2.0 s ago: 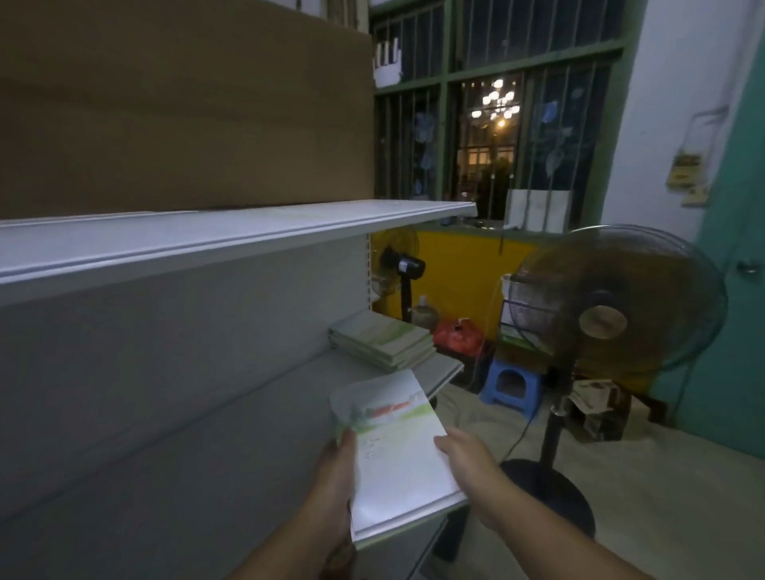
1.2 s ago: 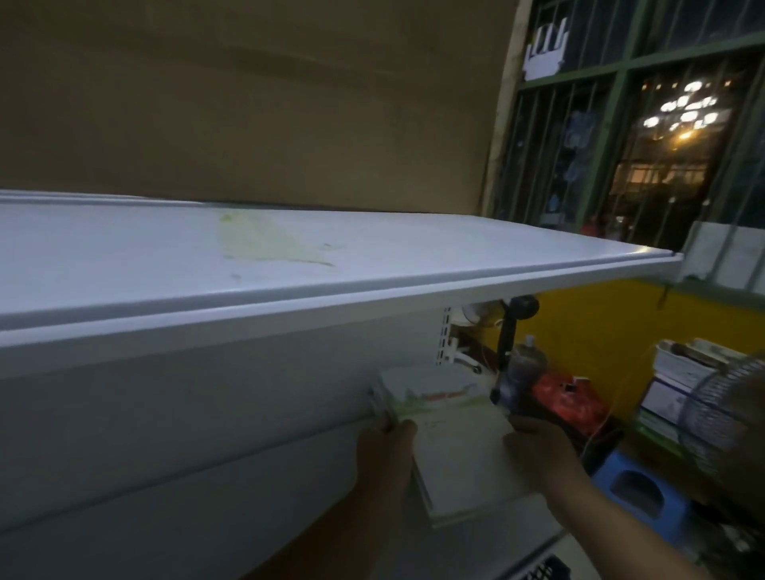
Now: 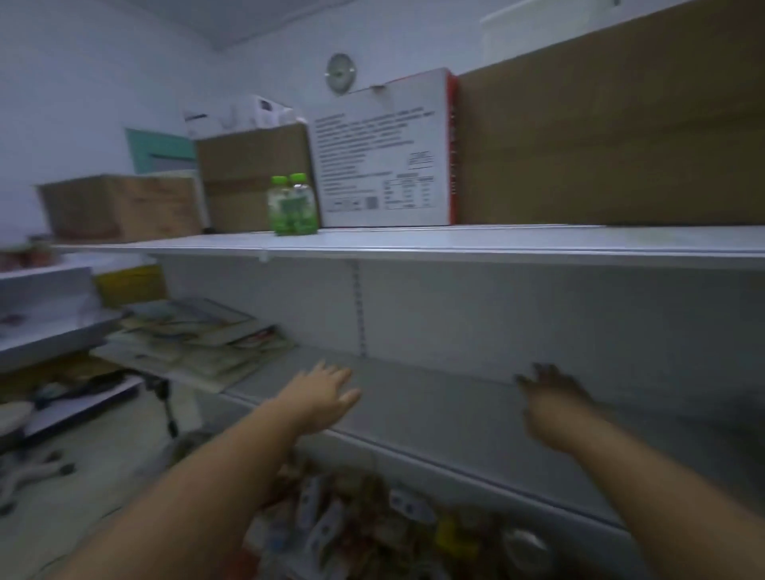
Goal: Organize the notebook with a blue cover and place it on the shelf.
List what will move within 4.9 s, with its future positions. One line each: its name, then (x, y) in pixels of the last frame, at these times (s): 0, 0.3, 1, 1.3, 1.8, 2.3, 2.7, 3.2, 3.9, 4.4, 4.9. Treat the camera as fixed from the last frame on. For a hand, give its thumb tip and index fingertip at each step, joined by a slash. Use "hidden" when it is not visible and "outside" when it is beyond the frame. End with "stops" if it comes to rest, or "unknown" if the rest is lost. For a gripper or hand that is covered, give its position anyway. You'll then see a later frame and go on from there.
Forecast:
bunch of notebooks with blue-striped top cover: hidden hidden (166, 312) (166, 312) (166, 312) (166, 312) (129, 296) (121, 311) (83, 320) (127, 339) (138, 421)
left hand: (360, 389)/(351, 364) (210, 389)/(207, 367) (105, 358)/(103, 347) (92, 347)/(95, 338) (111, 319)/(121, 313) (119, 292)/(127, 294) (120, 275)/(129, 287) (95, 302)/(106, 301) (78, 301)/(74, 305) (114, 329)/(119, 332) (150, 385)/(149, 397)
right hand: (529, 403)/(517, 365) (268, 451)/(254, 413) (169, 383)/(155, 360) (151, 358)/(153, 349) (165, 318)/(177, 319) (187, 303)/(194, 307) (122, 295)/(117, 284) (137, 301)/(140, 290) (77, 269)/(95, 278) (120, 313)/(149, 317) (145, 428)/(155, 411)

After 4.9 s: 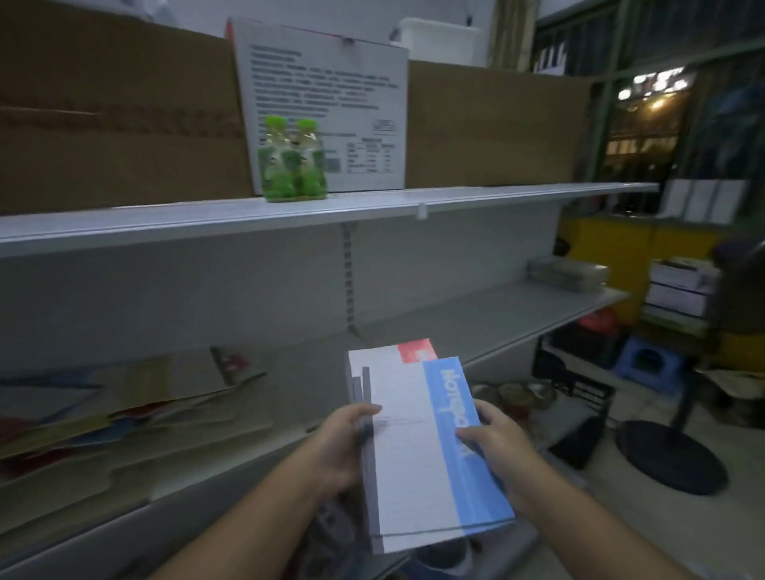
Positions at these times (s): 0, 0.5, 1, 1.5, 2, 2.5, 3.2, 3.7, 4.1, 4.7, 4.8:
bunch of notebooks with blue-striped top cover: (428, 448) (528, 379) (571, 349) (566, 315) (534, 299) (527, 297) stops
left hand: (385, 414)/(401, 425) (507, 351)/(516, 362) (547, 325)/(555, 336) (553, 304)/(554, 304) (556, 305)/(529, 284) (562, 294)/(522, 289) (519, 281)/(495, 277) (459, 327)/(413, 319) (312, 388)/(247, 383) (104, 433)/(45, 424) (60, 430)/(12, 417)
right hand: (459, 435)/(448, 414) (544, 362)/(538, 340) (585, 333)/(580, 320) (588, 306)/(575, 299) (548, 288)/(545, 288) (542, 294)/(534, 290) (531, 289)/(517, 285) (466, 359)/(434, 345) (344, 389)/(311, 379) (155, 401)/(151, 405) (130, 389)/(130, 389)

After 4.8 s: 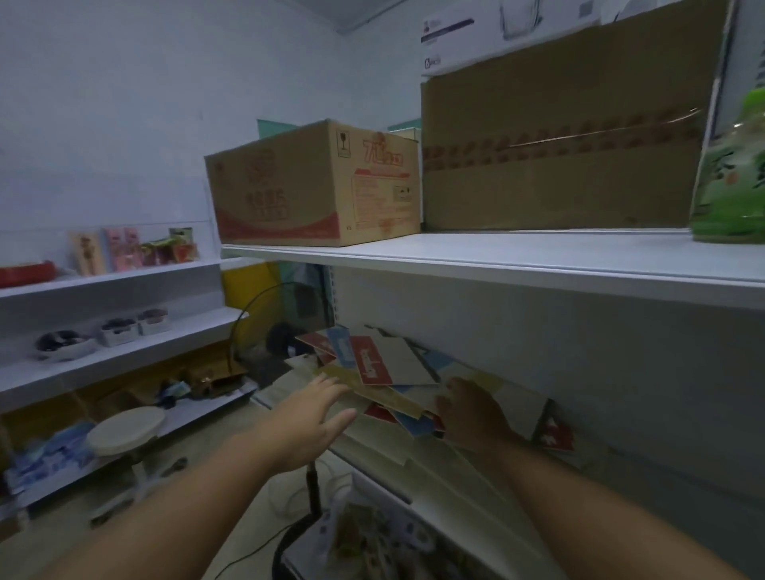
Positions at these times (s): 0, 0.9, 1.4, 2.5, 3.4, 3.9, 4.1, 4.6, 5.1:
red-striped notebooks: (392, 360) (393, 348) (356, 357) (295, 325) (341, 502) hidden hidden hidden hidden
blue-striped notebook: hidden hidden hidden (304, 324) (288, 409) outside hidden hidden hidden
left hand: (360, 405)/(357, 377) (356, 293)/(362, 270) (326, 347)/(337, 340) (267, 328)/(282, 318) (325, 411)/(347, 399) outside outside unknown
right hand: (439, 398)/(444, 397) (436, 351)/(433, 339) (382, 287)/(383, 295) (332, 355)/(355, 358) (399, 438)/(406, 415) outside unknown

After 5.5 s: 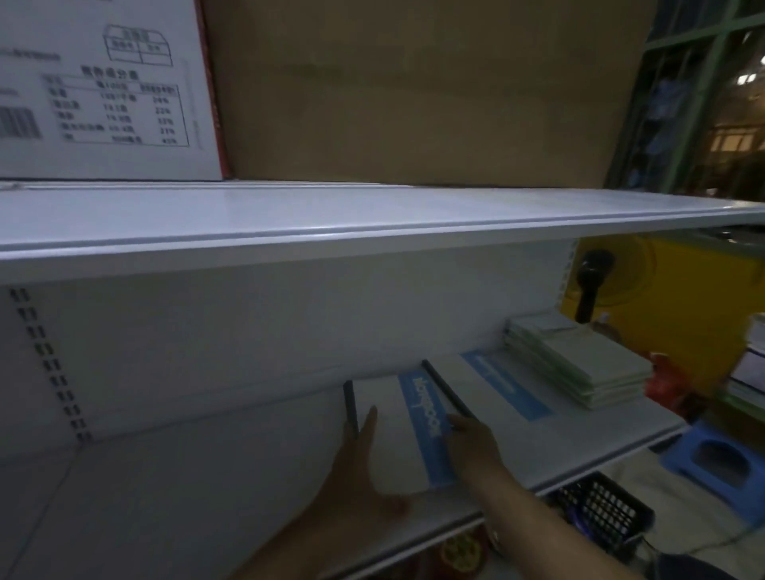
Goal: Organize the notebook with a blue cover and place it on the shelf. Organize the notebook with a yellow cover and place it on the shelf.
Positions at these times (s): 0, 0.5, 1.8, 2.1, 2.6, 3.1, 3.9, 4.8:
blue-striped notebook: (404, 433) (394, 417) (384, 419) stops
left hand: (410, 501)/(370, 403) (401, 464)/(353, 405) outside unknown
right hand: (454, 433)/(443, 418) (428, 410)/(432, 391) (78, 548)/(88, 478) outside outside outside outside outside

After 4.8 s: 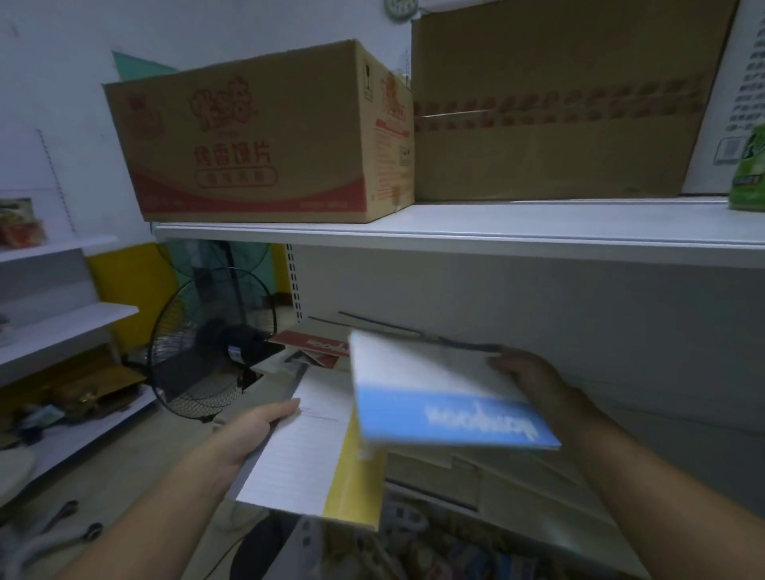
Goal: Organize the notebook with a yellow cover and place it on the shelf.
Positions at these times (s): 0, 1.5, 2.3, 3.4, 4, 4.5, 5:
yellow-striped notebook: (317, 448) outside outside hidden hidden hidden hidden
blue-striped notebook: (448, 392) outside hidden hidden hidden hidden hidden
left hand: (304, 402)/(308, 426) outside/(553, 579) unknown
right hand: (486, 363)/(473, 360) outside unknown

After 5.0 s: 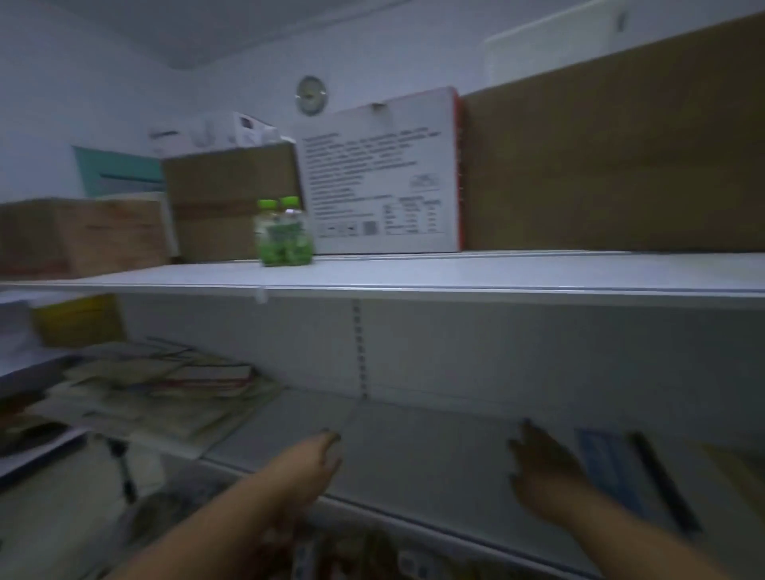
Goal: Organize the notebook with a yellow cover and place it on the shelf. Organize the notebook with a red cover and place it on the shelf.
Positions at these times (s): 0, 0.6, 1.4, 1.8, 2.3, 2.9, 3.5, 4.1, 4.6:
red-striped notebook: hidden (112, 351) (112, 351) (112, 351) (110, 349) (84, 322) (49, 376) (51, 367) (45, 399)
yellow-striped notebook: (137, 370) (137, 370) (137, 370) (137, 370) (137, 370) (137, 370) (135, 374) (142, 386) (103, 370)
left hand: (344, 442)/(341, 418) (28, 496)/(39, 457) (4, 421)/(20, 406) outside/(2, 391) (15, 383)/(33, 390) (40, 339)/(62, 363) (23, 366)/(48, 361) (32, 356)/(42, 351) (48, 358)/(68, 351)
right hand: (511, 469)/(511, 433) (142, 527)/(127, 483) (74, 463)/(84, 430) (65, 422)/(83, 402) (99, 357)/(123, 352) (102, 323)/(88, 327) (92, 363)/(103, 361) (91, 385)/(108, 376) (93, 350)/(96, 344)

